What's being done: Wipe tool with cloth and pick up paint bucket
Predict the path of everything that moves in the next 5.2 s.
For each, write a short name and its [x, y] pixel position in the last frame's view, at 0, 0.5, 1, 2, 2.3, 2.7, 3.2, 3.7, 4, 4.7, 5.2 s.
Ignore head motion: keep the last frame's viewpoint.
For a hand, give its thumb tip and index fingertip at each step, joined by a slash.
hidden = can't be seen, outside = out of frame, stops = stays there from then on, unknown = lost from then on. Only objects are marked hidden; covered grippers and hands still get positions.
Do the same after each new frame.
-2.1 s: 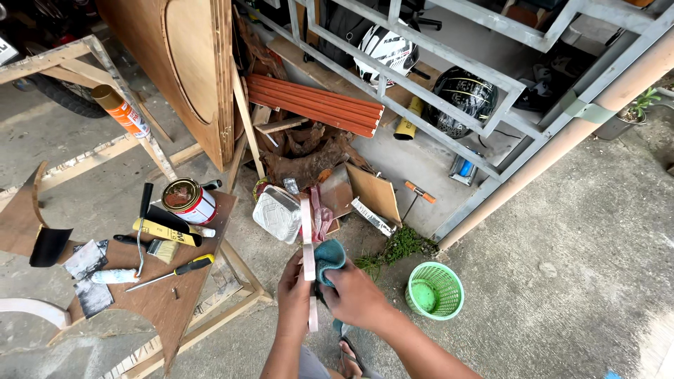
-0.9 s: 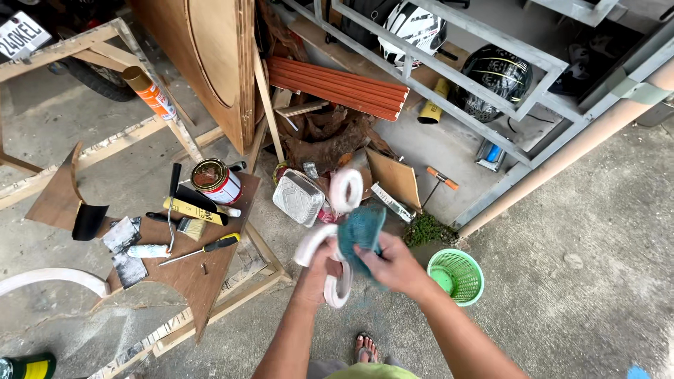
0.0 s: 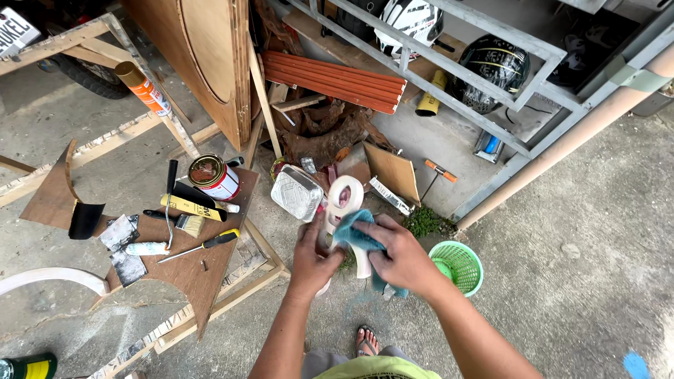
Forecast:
white curly wooden ornament: [335, 226] [334, 228] [341, 228] [338, 213] [338, 210] [321, 204] [316, 194] [351, 211] [354, 215] [373, 240] [363, 254]
teal cloth: [361, 237] [361, 249] [362, 233] [366, 248] [368, 256] [359, 244] [374, 253] [396, 200] [389, 242] [375, 207] [388, 227]
left hand: [342, 252]/[324, 213] [342, 255]/[326, 211] [351, 252]/[335, 208] [352, 240]/[330, 195] [352, 242]/[333, 194] [342, 221]/[304, 191] [341, 194]/[296, 187] [375, 210]/[345, 203] [370, 228]/[340, 202] [375, 247]/[378, 236] [367, 269]/[373, 241]
right hand: [371, 245]/[355, 233] [369, 256]/[359, 255] [359, 239]/[363, 255] [361, 235]/[372, 250] [356, 229]/[366, 242] [370, 226]/[380, 251] [383, 225]/[383, 245] [402, 196]/[388, 212] [408, 184]/[393, 190] [370, 196]/[374, 204] [374, 195]/[376, 208]

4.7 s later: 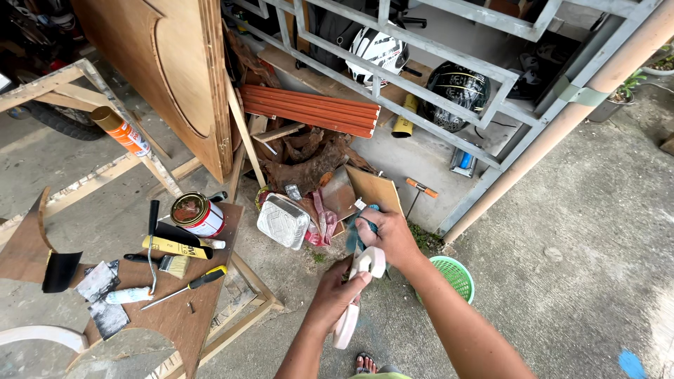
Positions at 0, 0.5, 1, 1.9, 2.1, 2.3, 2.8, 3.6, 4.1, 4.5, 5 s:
white curly wooden ornament: [363, 267] [355, 283] [352, 297] [330, 275] [331, 276] [316, 271] [333, 274] [338, 271] [336, 261] [340, 263] [337, 255]
teal cloth: [362, 234] [377, 253] [381, 282] [357, 301] [359, 305] [359, 299] [354, 279] [378, 321] [369, 292] [368, 302] [387, 279]
left hand: [365, 274]/[368, 262] [360, 298]/[364, 268] [354, 324]/[358, 277] [325, 281]/[333, 279] [326, 278]/[340, 270] [301, 267]/[323, 258] [337, 275]/[342, 270] [320, 270]/[350, 263] [329, 266]/[337, 261] [331, 262]/[345, 252] [325, 254]/[339, 250]
right hand: [357, 224]/[361, 231] [360, 222]/[363, 235] [361, 236]/[358, 233] [343, 273]/[338, 267] [355, 261]/[346, 270] [347, 281]/[340, 286] [351, 272]/[348, 274] [360, 261]/[349, 253] [353, 267]/[350, 263] [355, 271]/[353, 265] [401, 240]/[393, 229]

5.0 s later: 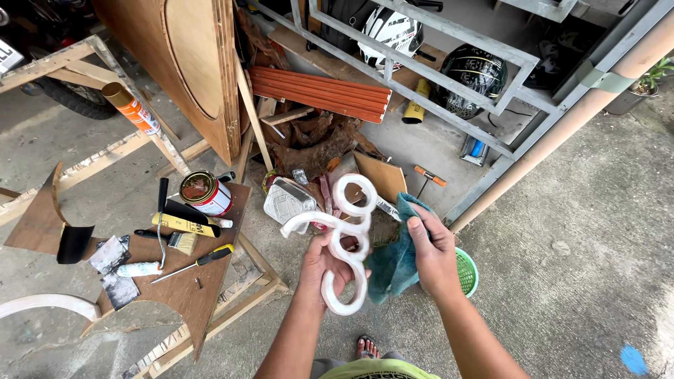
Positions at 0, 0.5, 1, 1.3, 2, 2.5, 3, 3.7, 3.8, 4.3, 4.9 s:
white curly wooden ornament: [344, 234] [353, 248] [351, 249] [344, 232] [354, 262] [346, 240] [347, 242] [342, 239] [343, 236] [333, 247] [344, 258]
teal cloth: [394, 258] [374, 268] [367, 242] [365, 272] [371, 264] [364, 241] [378, 289] [354, 314] [357, 308] [387, 232] [380, 309]
left hand: [333, 232]/[347, 229] [360, 241]/[363, 233] [354, 239]/[357, 233] [343, 230]/[351, 231] [350, 244]/[355, 229] [342, 239]/[357, 227] [341, 237]/[348, 231] [342, 245]/[346, 228] [336, 244]/[343, 225] [328, 242]/[344, 233] [339, 260]/[339, 243]
right hand: [410, 219]/[402, 209] [368, 224]/[349, 218] [367, 230]/[352, 220] [347, 261]/[338, 255] [354, 238]/[341, 223] [352, 248]/[353, 229] [357, 257]/[348, 253] [358, 256]/[346, 252] [359, 251]/[343, 244] [382, 253]/[360, 239] [363, 261]/[363, 259]

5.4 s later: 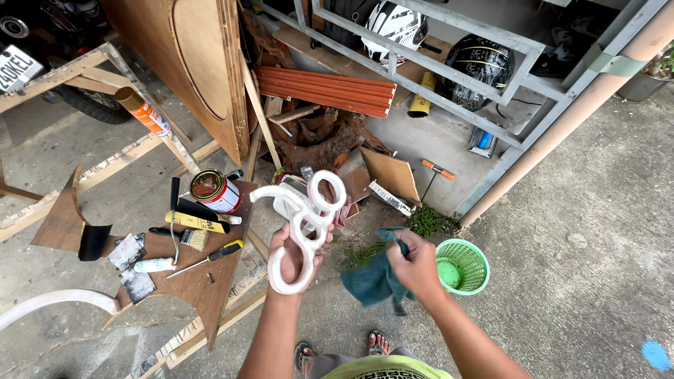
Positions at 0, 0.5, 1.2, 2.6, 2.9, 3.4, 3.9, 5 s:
white curly wooden ornament: [302, 223] [331, 226] [330, 214] [346, 217] [344, 220] [335, 216] [334, 220] [332, 203]
teal cloth: [377, 276] [364, 251] [367, 296] [366, 286] [370, 295] [373, 259] [373, 294] [375, 272]
left hand: [288, 225]/[312, 220] [316, 228]/[335, 221] [332, 217]/[330, 204] [353, 235]/[337, 196] [354, 235]/[327, 200] [344, 220]/[335, 217] [351, 227]/[339, 215] [333, 226]/[321, 204]
right hand: [389, 249]/[383, 248] [363, 242]/[351, 224] [340, 288]/[326, 269] [358, 256]/[347, 249] [343, 265]/[340, 264] [357, 250]/[356, 243] [348, 257]/[348, 256] [382, 228]/[383, 231]

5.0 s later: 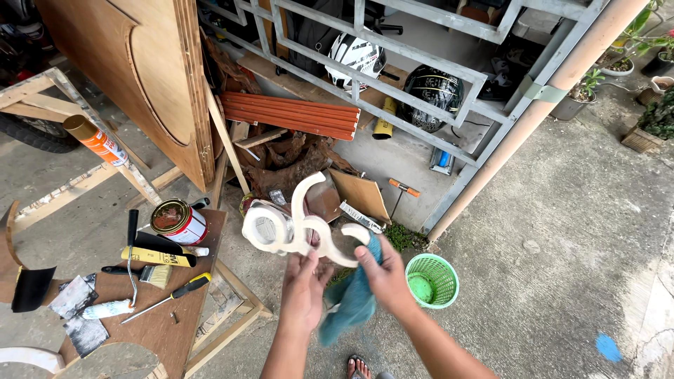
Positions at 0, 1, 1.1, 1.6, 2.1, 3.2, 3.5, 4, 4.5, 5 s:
white curly wooden ornament: [305, 227] [329, 267] [329, 263] [319, 268] [330, 272] [284, 267] [296, 266] [320, 267] [327, 268] [339, 241]
teal cloth: [353, 295] [357, 275] [352, 276] [366, 305] [345, 277] [378, 308] [378, 290] [390, 243] [342, 275] [359, 317]
left hand: [308, 251]/[294, 228] [346, 270]/[331, 265] [344, 263]/[330, 255] [318, 251]/[313, 253] [322, 245]/[321, 240] [260, 250]/[269, 242] [279, 247]/[307, 228] [308, 248]/[323, 238] [335, 246]/[338, 238] [337, 243]/[348, 234]
right hand: [357, 249]/[358, 252] [357, 247]/[346, 237] [355, 250]/[347, 255] [353, 269]/[367, 284] [352, 263]/[338, 271] [378, 268]/[373, 268] [405, 257]/[392, 260] [402, 236]/[414, 220] [345, 283]/[330, 274] [350, 276]/[331, 268]

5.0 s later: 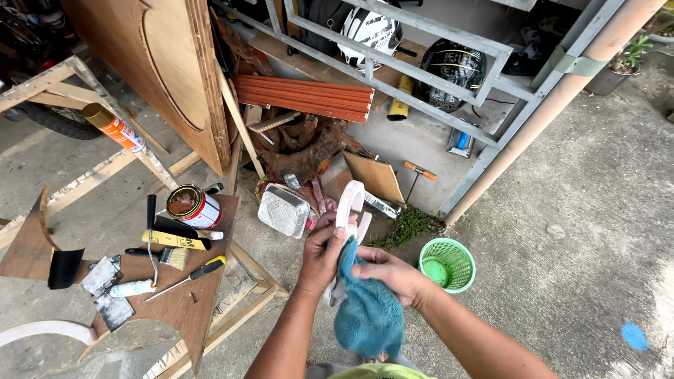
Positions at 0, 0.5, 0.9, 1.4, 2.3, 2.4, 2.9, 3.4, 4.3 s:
white curly wooden ornament: [345, 230] [354, 243] [337, 239] [291, 253] [289, 275] [285, 276] [304, 288] [283, 308] [250, 292]
teal cloth: [365, 305] [396, 273] [349, 319] [353, 264] [307, 266] [309, 269] [338, 276] [317, 245] [356, 234]
left hand: [343, 232]/[355, 221] [362, 239]/[364, 240] [341, 231]/[348, 223] [299, 228]/[305, 232] [286, 244]/[294, 249] [276, 249]/[285, 249] [288, 256]/[296, 264] [264, 274]/[282, 277] [216, 277]/[238, 271]
right hand: [357, 264]/[338, 256] [360, 279]/[357, 275] [346, 279]/[330, 254] [363, 261]/[345, 243] [320, 277]/[304, 268] [324, 272]/[305, 270] [308, 249]/[294, 242] [317, 206]/[317, 199] [362, 198]/[361, 207]

